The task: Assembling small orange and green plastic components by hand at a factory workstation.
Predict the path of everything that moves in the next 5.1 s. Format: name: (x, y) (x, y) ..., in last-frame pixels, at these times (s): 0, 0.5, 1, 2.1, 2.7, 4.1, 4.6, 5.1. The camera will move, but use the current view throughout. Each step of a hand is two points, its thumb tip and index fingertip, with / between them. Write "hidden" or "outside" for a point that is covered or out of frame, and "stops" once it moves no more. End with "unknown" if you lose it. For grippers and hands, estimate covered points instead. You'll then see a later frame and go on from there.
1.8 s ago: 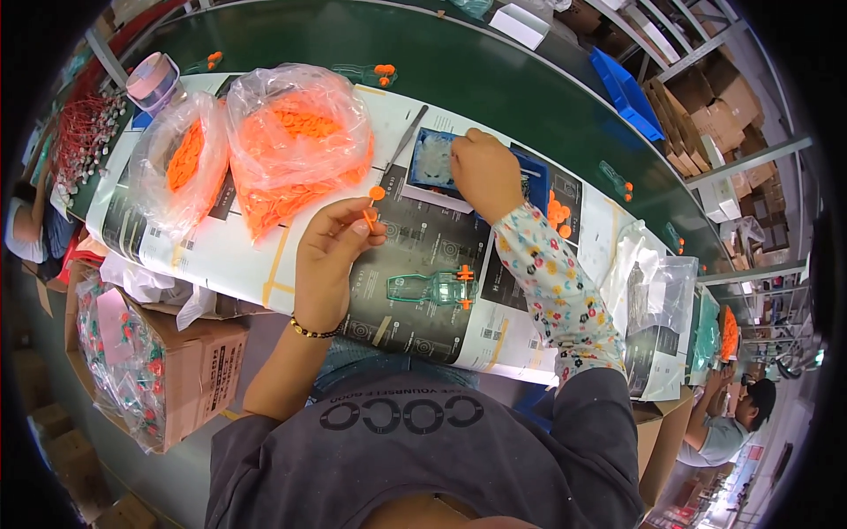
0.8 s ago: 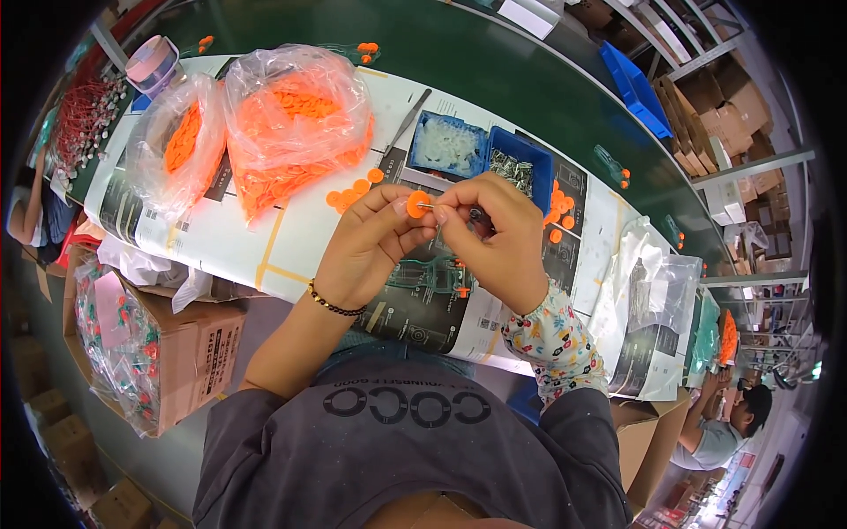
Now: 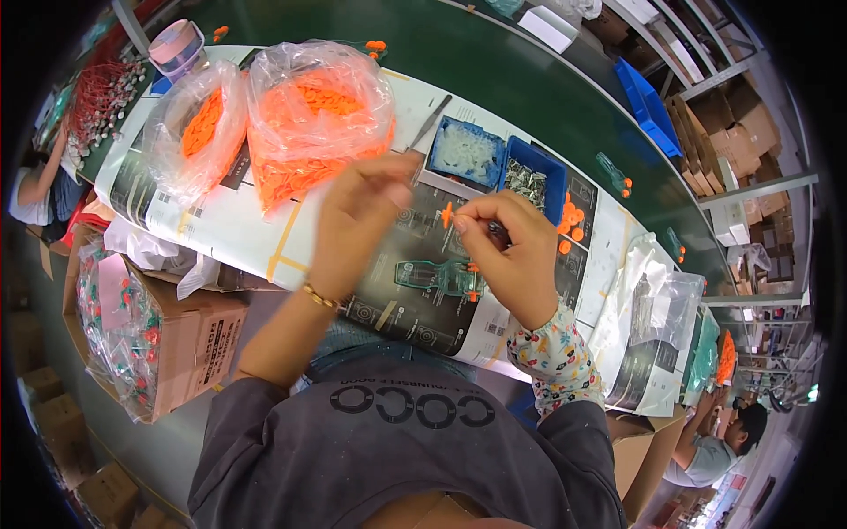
orange plastic wheel: (447, 216) (485, 216) (472, 214) (412, 196) (423, 194) (448, 210) (437, 212) (458, 235)
thin metal pin: (450, 217) (483, 216) (471, 215) hidden hidden hidden hidden hidden
thin metal pin: hidden hidden hidden hidden hidden (459, 227) (532, 208) (522, 224)
small dark-handled metal tool: (498, 233) (531, 236) (516, 238) hidden hidden (516, 242) (568, 238) (556, 256)
left hand: (404, 188)/(406, 168) (311, 96)/(316, 94) (375, 136)/(379, 128) (398, 202)/(397, 197) (403, 193)/(406, 192) (428, 212)/(428, 212) (415, 208)/(420, 208) (452, 235)/(459, 225)
right hand: (462, 222)/(466, 220) (493, 223)/(497, 222) (481, 227)/(485, 225) (504, 200)/(503, 189) (521, 196)/(521, 191) (475, 226)/(477, 223) (537, 212)/(538, 206) (529, 230)/(531, 229)

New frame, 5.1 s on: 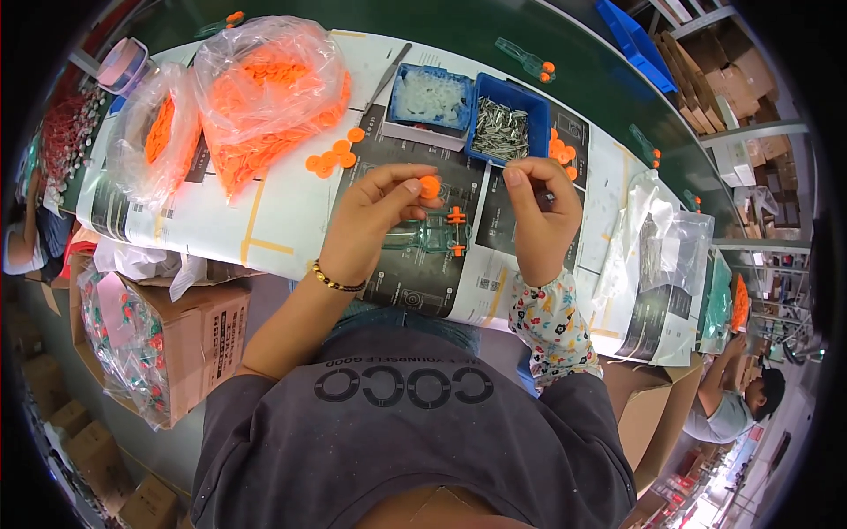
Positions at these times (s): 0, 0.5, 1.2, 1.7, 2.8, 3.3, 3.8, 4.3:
orange plastic wheel: (429, 186) (447, 227) (445, 220) (438, 215) stops
orange plastic wheel: hidden hidden hidden hidden (158, 113) (403, 176) stops
thin metal pin: (500, 165) (506, 191) (503, 199) hidden (474, 184) (412, 181) (422, 190) (416, 186)
small dark-handled metal tool: (544, 198) (548, 222) (545, 228) (551, 226) (525, 206) (467, 224) (480, 236) (473, 227)
left hand: (423, 187)/(431, 175) (447, 234)/(451, 218) (445, 225)/(441, 213) (441, 223)/(432, 206) (156, 115)/(156, 123) (394, 183)/(389, 186) (403, 192)/(395, 193) (401, 191)/(392, 189)
right hand: (509, 172)/(511, 170) (515, 197)/(518, 195) (513, 204)/(516, 204) (524, 205)/(524, 203) (489, 184)/(491, 183) (428, 187)/(433, 184) (435, 195)/(440, 192) (430, 189)/(434, 186)

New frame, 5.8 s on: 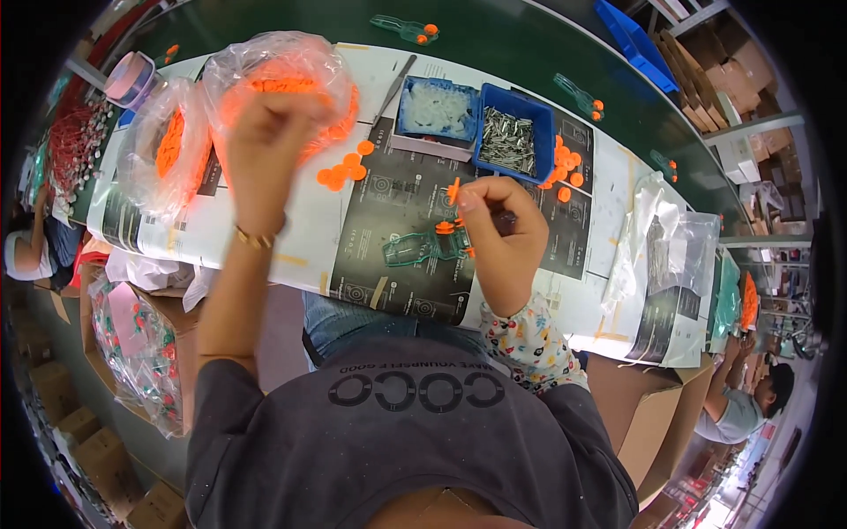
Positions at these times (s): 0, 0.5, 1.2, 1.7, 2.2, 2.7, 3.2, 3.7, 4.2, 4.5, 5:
clear green plastic body with orange wheels: (404, 28) (404, 28) (404, 28) (404, 28) (395, 4) (383, 204) (355, 214) (385, 213) stops
orange plastic wheel: (454, 190) (422, 189) (431, 213) (500, 186) (508, 181) (431, 187) (394, 203) (397, 192) stops
orange plastic wheel: hidden (411, 179) (430, 204) (501, 191) (508, 185) (432, 191) (395, 207) (397, 197) (399, 190) stops
small dark-handled metal tool: (506, 221) (464, 239) (492, 217) (547, 199) (548, 199) hidden hidden hidden hidden (400, 188) (391, 189)
left hand: (312, 107)/(312, 102) (399, 194)/(396, 182) (427, 226)/(427, 200) (440, 121)/(455, 84) (369, 22)/outside (383, 222)/(385, 175) (393, 221)/(392, 195) (397, 221)/(386, 165) (393, 224)/(393, 184) (393, 225)/(396, 190) (392, 226)/(395, 194)
right hand: (470, 195)/(470, 192) (428, 194)/(434, 192) (448, 216)/(450, 202) (501, 194)/(506, 186) (511, 188)/(518, 182) (444, 189)/(448, 178) (406, 211)/(405, 193) (401, 198)/(404, 182) (455, 122)/(453, 168) (457, 125)/(439, 178) (467, 132)/(439, 182)

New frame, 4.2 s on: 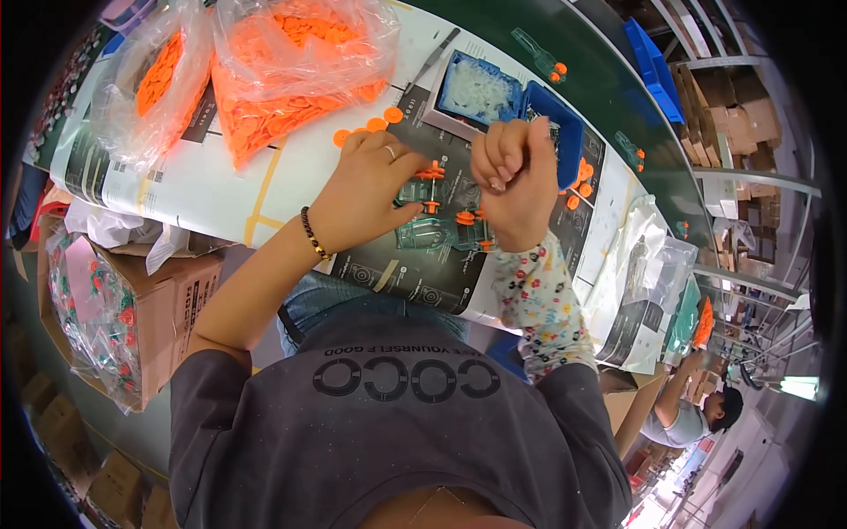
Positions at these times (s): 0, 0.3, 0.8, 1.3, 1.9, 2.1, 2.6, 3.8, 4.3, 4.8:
clear green plastic body with orange wheels: (441, 234) (441, 234) (441, 234) (441, 234) (441, 234) (441, 234) (441, 234) (457, 239) stops
clear green plastic body with orange wheels: (416, 193) (419, 193) (415, 193) (420, 189) outside outside stops
orange plastic wheel: (464, 218) (464, 218) (464, 218) (464, 218) (464, 218) (467, 220) (485, 235) (473, 225) stops
small dark-handled metal tool: hidden (449, 175) (438, 173) (494, 173) (512, 209) (516, 219) (527, 242) hidden (495, 228) (492, 228)
left hand: (413, 204)/(424, 163) (412, 205)/(425, 170) (410, 206)/(423, 174) (417, 197)/(437, 141) (458, 16)/outside (501, 171)/(510, 143) (473, 245)/(482, 221) (457, 249)/(479, 201) (454, 251)/(468, 221) (455, 251)/(467, 222)
right hand: (523, 123)/(506, 168) (531, 130)/(492, 175) (541, 141)/(491, 179) (610, 168)/(556, 190) (573, 225)/(560, 239) (476, 231)/(484, 214) (494, 240)/(499, 230) (519, 199)/(522, 222) (575, 221)/(537, 251) (579, 224)/(541, 253)

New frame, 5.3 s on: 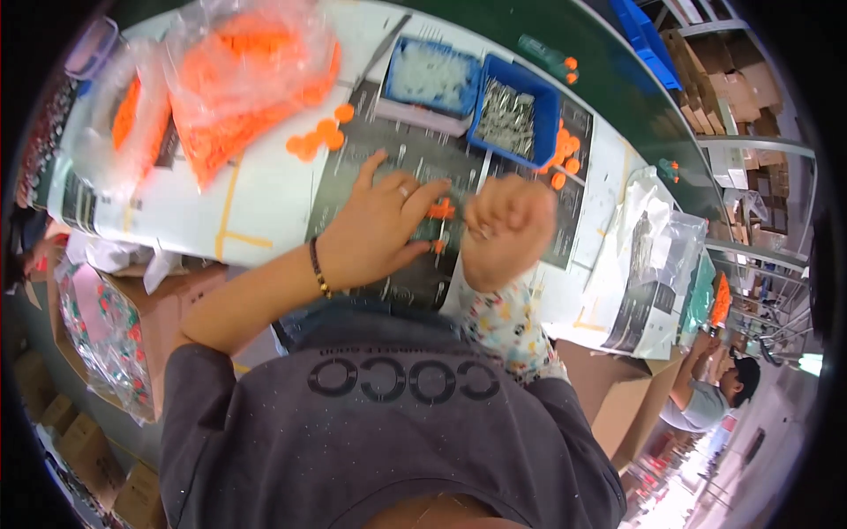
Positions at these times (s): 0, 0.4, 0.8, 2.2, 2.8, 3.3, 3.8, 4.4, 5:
clear green plastic body with orange wheels: (426, 229) outside outside stops
clear green plastic body with orange wheels: (472, 11) (472, 11) outside (408, 216) stops
orange plastic wheel: (438, 212) outside outside stops
orange plastic wheel: hidden hidden hidden hidden (176, 89) (334, 115) (363, 119) (390, 143) (437, 190)
thin metal pin: hidden hidden hidden hidden hidden hidden (411, 113) (404, 152) (443, 192)
small dark-handled metal tool: (463, 222) hidden hidden hidden hidden hidden hidden (456, 183) (469, 203)
left hand: (422, 235)/(444, 185) (481, 17)/outside outside (135, 114)/(132, 115) (155, 98)/(165, 90) (312, 120)/(310, 121) (342, 123)/(349, 111) (379, 160)/(383, 137) (244, 43)/(237, 44)
right hand: (567, 209)/(526, 233) (631, 258)/(592, 275) (676, 295)/(648, 304) (495, 121)/(499, 116) (492, 124)/(496, 119) (446, 85)/(449, 82) (437, 117)/(438, 113) (419, 163)/(419, 156) (447, 199)/(450, 196)

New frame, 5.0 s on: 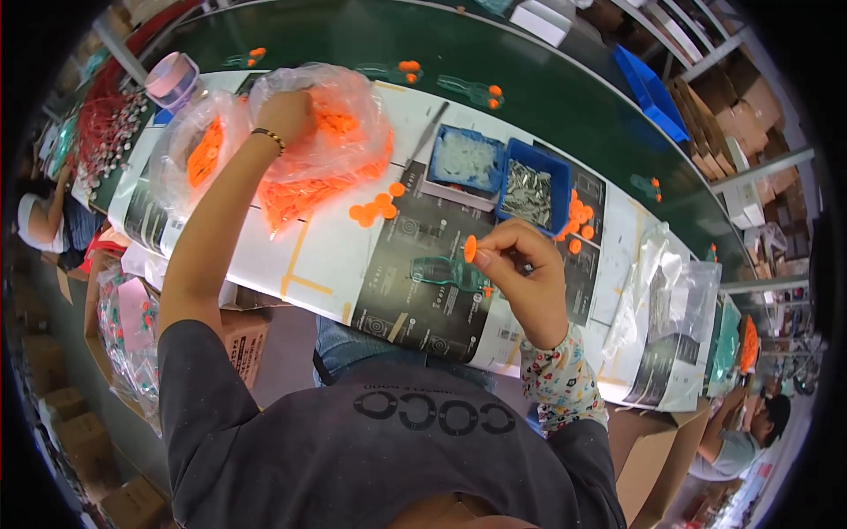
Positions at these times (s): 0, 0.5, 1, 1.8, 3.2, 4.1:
clear green plastic body with orange wheels: (450, 274) (450, 274) (450, 274) (450, 274) (475, 279) (470, 280)
orange plastic wheel: (470, 249) (452, 231) (455, 229) (481, 262) stops
orange plastic wheel: hidden (426, 205) (446, 220) (482, 254) (488, 258) hidden
thin metal pin: (474, 250) (453, 231) hidden hidden hidden hidden
small dark-handled metal tool: (493, 256) (500, 268) (488, 277) (536, 273) (487, 265) hidden
left hand: (310, 114)/(304, 114) (414, 211)/(407, 204) (441, 238)/(431, 228) (475, 276)/(477, 245) (468, 291)/(479, 262) (464, 291)/(480, 259)
right hand: (477, 256)/(479, 253) (458, 241)/(464, 240) (459, 238)/(467, 238) (493, 267)/(498, 253) (548, 238)/(523, 269) (545, 252)/(517, 275)

